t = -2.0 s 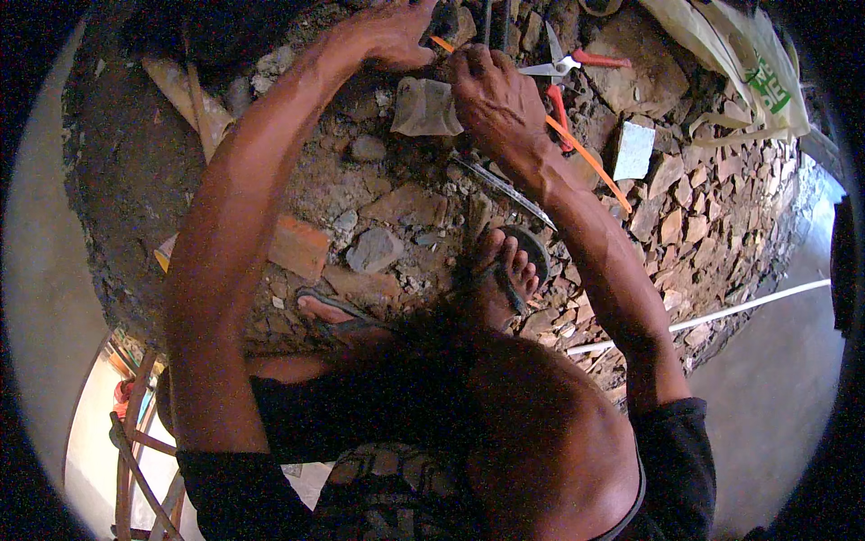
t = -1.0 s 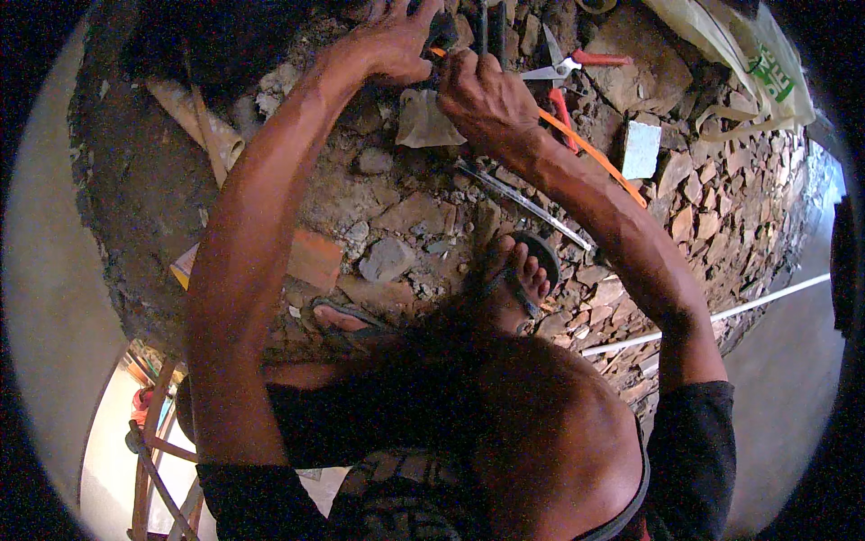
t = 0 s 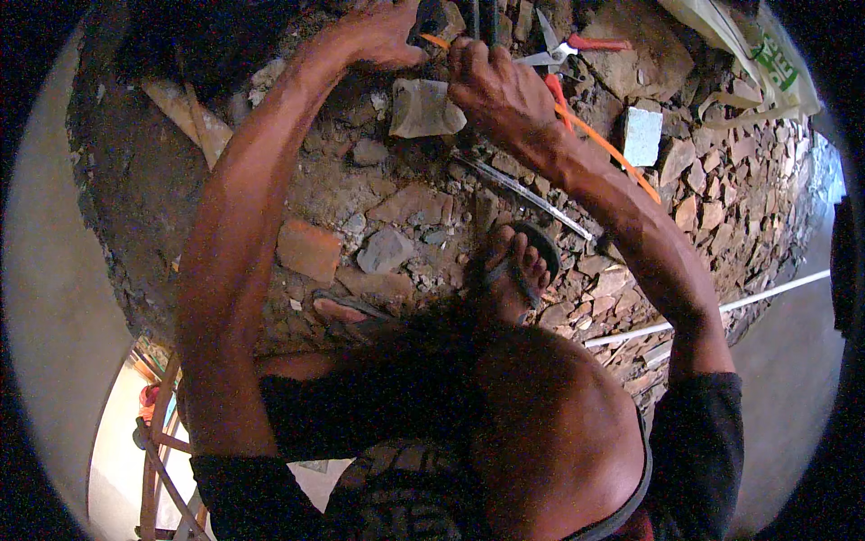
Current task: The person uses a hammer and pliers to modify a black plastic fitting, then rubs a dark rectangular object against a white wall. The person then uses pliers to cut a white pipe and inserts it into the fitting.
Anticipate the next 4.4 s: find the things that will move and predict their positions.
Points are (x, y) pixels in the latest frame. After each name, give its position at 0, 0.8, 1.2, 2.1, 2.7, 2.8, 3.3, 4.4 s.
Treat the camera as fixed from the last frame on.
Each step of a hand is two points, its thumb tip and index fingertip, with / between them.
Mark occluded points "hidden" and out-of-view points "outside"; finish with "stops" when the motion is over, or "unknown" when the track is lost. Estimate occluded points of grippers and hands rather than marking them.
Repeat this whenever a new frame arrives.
orange hacksaw blade: (558, 108) (560, 109) (545, 101) (454, 38) (451, 38) hidden hidden (472, 57)
left hand: (415, 54)/outside (416, 47)/outside (419, 56)/outside (420, 54)/outside (420, 57)/outside (421, 57)/outside (444, 60)/outside (426, 57)/outside
right hand: (475, 76)/(468, 51) (469, 77)/(469, 53) (463, 68)/(462, 48) (472, 72)/(465, 55) (458, 73)/(462, 68) (453, 63)/(458, 60) (456, 74)/(458, 62) (498, 81)/(495, 75)

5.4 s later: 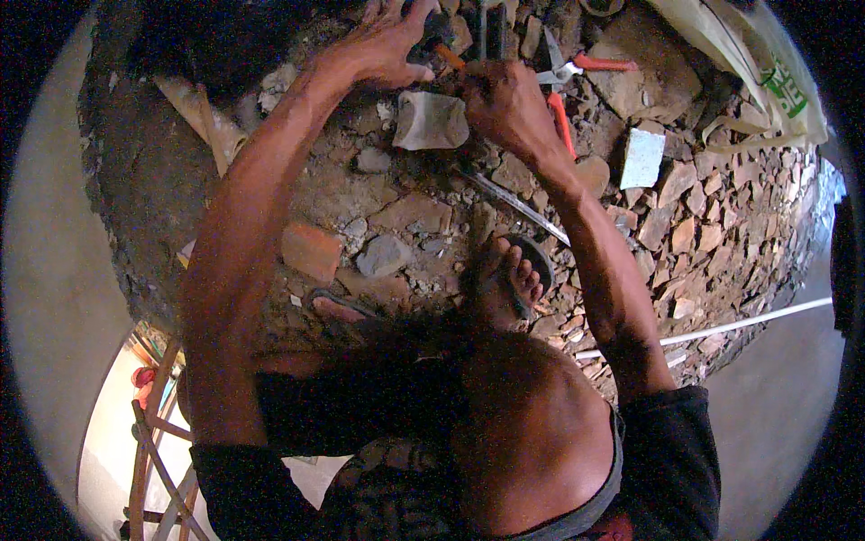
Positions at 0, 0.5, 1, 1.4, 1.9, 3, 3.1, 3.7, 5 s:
orange hacksaw blade: (453, 60) (446, 60) (449, 58) (444, 52) (445, 56) (446, 59) (447, 59) (449, 56) (560, 181)
right hand: (456, 76)/(456, 71) (448, 69)/(455, 69) (452, 72)/(460, 72) (444, 59)/(451, 64) (443, 62)/(450, 64) (445, 67)/(450, 67) (443, 65)/(448, 65) (447, 67)/(455, 69) (460, 104)/(457, 84)

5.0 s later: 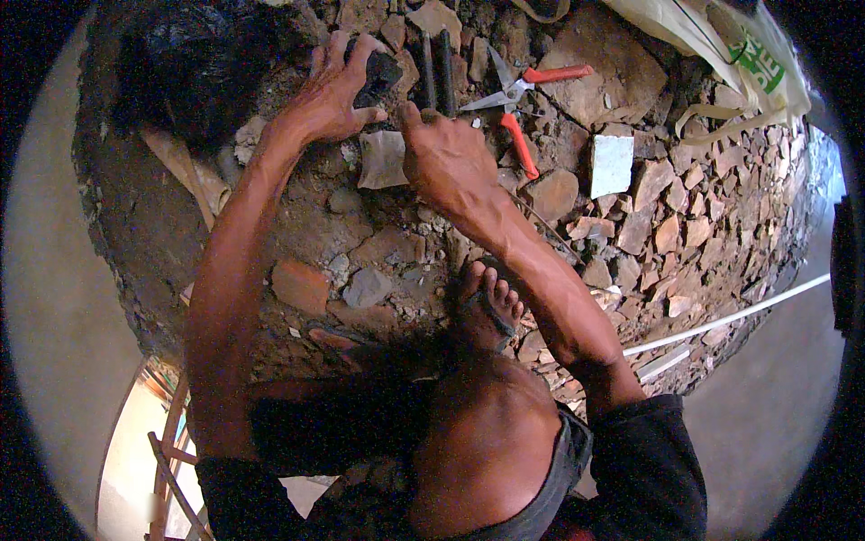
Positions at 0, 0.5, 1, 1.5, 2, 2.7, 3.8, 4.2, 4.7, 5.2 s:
orange hacksaw blade: (522, 203) (506, 186) (380, 103) (376, 105) (376, 102) hidden hidden hidden hidden (407, 100)
left hand: (375, 110)/(375, 42) (374, 107)/(377, 45) (358, 104)/(374, 47) (362, 106)/(371, 47) (365, 106)/(374, 43) (373, 121)/(369, 39) (360, 113)/(372, 41) (365, 105)/(372, 38) (369, 109)/(373, 40) (381, 126)/(372, 41)
right hand: (415, 141)/(410, 121) (407, 143)/(396, 116) (402, 137)/(398, 120) (400, 137)/(402, 120) (399, 139)/(401, 121) (439, 138)/(442, 123) (397, 137)/(399, 118) (397, 134)/(399, 114) (398, 131)/(399, 108) (429, 124)/(424, 116)

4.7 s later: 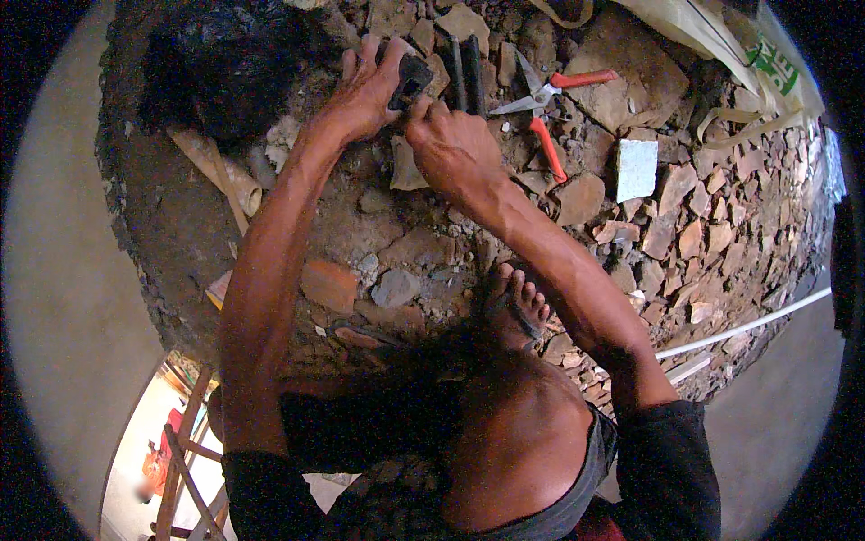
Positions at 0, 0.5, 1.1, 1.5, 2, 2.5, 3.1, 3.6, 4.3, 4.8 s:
black plastic electrical box: (411, 80) (411, 77) (409, 80) (412, 79) (411, 77) (411, 77) (419, 67) (421, 65) (392, 86) (384, 80)
orange hacksaw blade: hidden (438, 103) (424, 104) (420, 101) (414, 97) (564, 190) (552, 150) (550, 143) (495, 127) (454, 118)
left hand: (399, 111)/(402, 44) (411, 128)/(401, 45) (406, 128)/(400, 46) (408, 126)/(398, 45) (402, 121)/(401, 46) (420, 120)/(403, 40) (427, 105)/(399, 35) (432, 105)/(401, 32) (397, 122)/(393, 45) (380, 107)/(390, 48)
right hand: (430, 133)/(430, 111) (460, 127)/(454, 119) (442, 126)/(438, 117) (434, 120)/(431, 109) (424, 109)/(429, 111) (476, 154)/(469, 116) (478, 129)/(469, 92) (463, 121)/(457, 95) (473, 142)/(461, 112) (481, 161)/(479, 138)

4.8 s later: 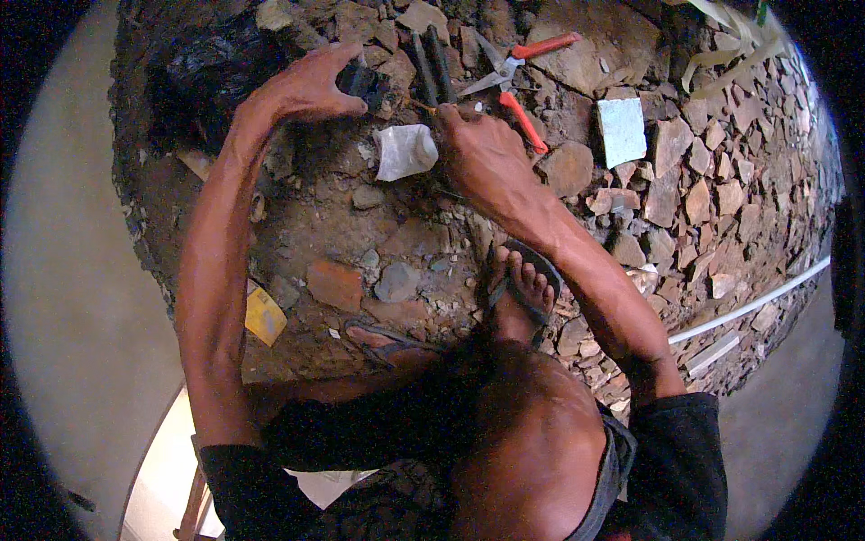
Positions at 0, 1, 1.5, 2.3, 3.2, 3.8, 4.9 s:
black plastic electrical box: (358, 83) (366, 94) stops
orange hacksaw blade: (423, 105) (535, 178) (533, 174) (528, 168) hidden hidden hidden
left hand: (357, 108)/(360, 53) (367, 112)/(357, 54) (374, 111)/(362, 56) (379, 114)/(360, 60) (375, 110)/(361, 67) stops
right hand: (456, 143)/(451, 121) (426, 138)/(422, 121) (422, 139)/(416, 119) (420, 147)/(410, 127) (408, 140)/(399, 118) (400, 132)/(396, 114) (402, 132)/(400, 113)

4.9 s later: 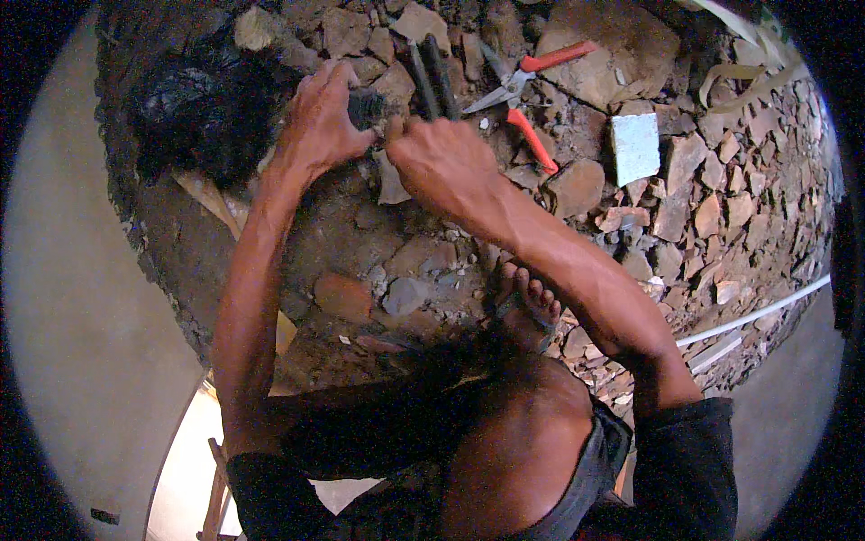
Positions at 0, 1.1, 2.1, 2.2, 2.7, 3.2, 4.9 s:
black plastic electrical box: (365, 108) (366, 106) (368, 108) (369, 105) (366, 108) (346, 119) outside
orange hacksaw blade: hidden (540, 192) (546, 194) (548, 189) (560, 170) hidden hidden
left hand: (375, 119)/(351, 81) (377, 119)/(352, 79) (381, 117)/(352, 86) (381, 117)/(356, 81) (380, 118)/(352, 77) (372, 150)/(347, 101) outside
right hand: (404, 155)/(402, 133) (411, 152)/(411, 134) (399, 153)/(404, 138) (392, 154)/(401, 147) (437, 138)/(422, 118) (479, 130)/(458, 84) outside

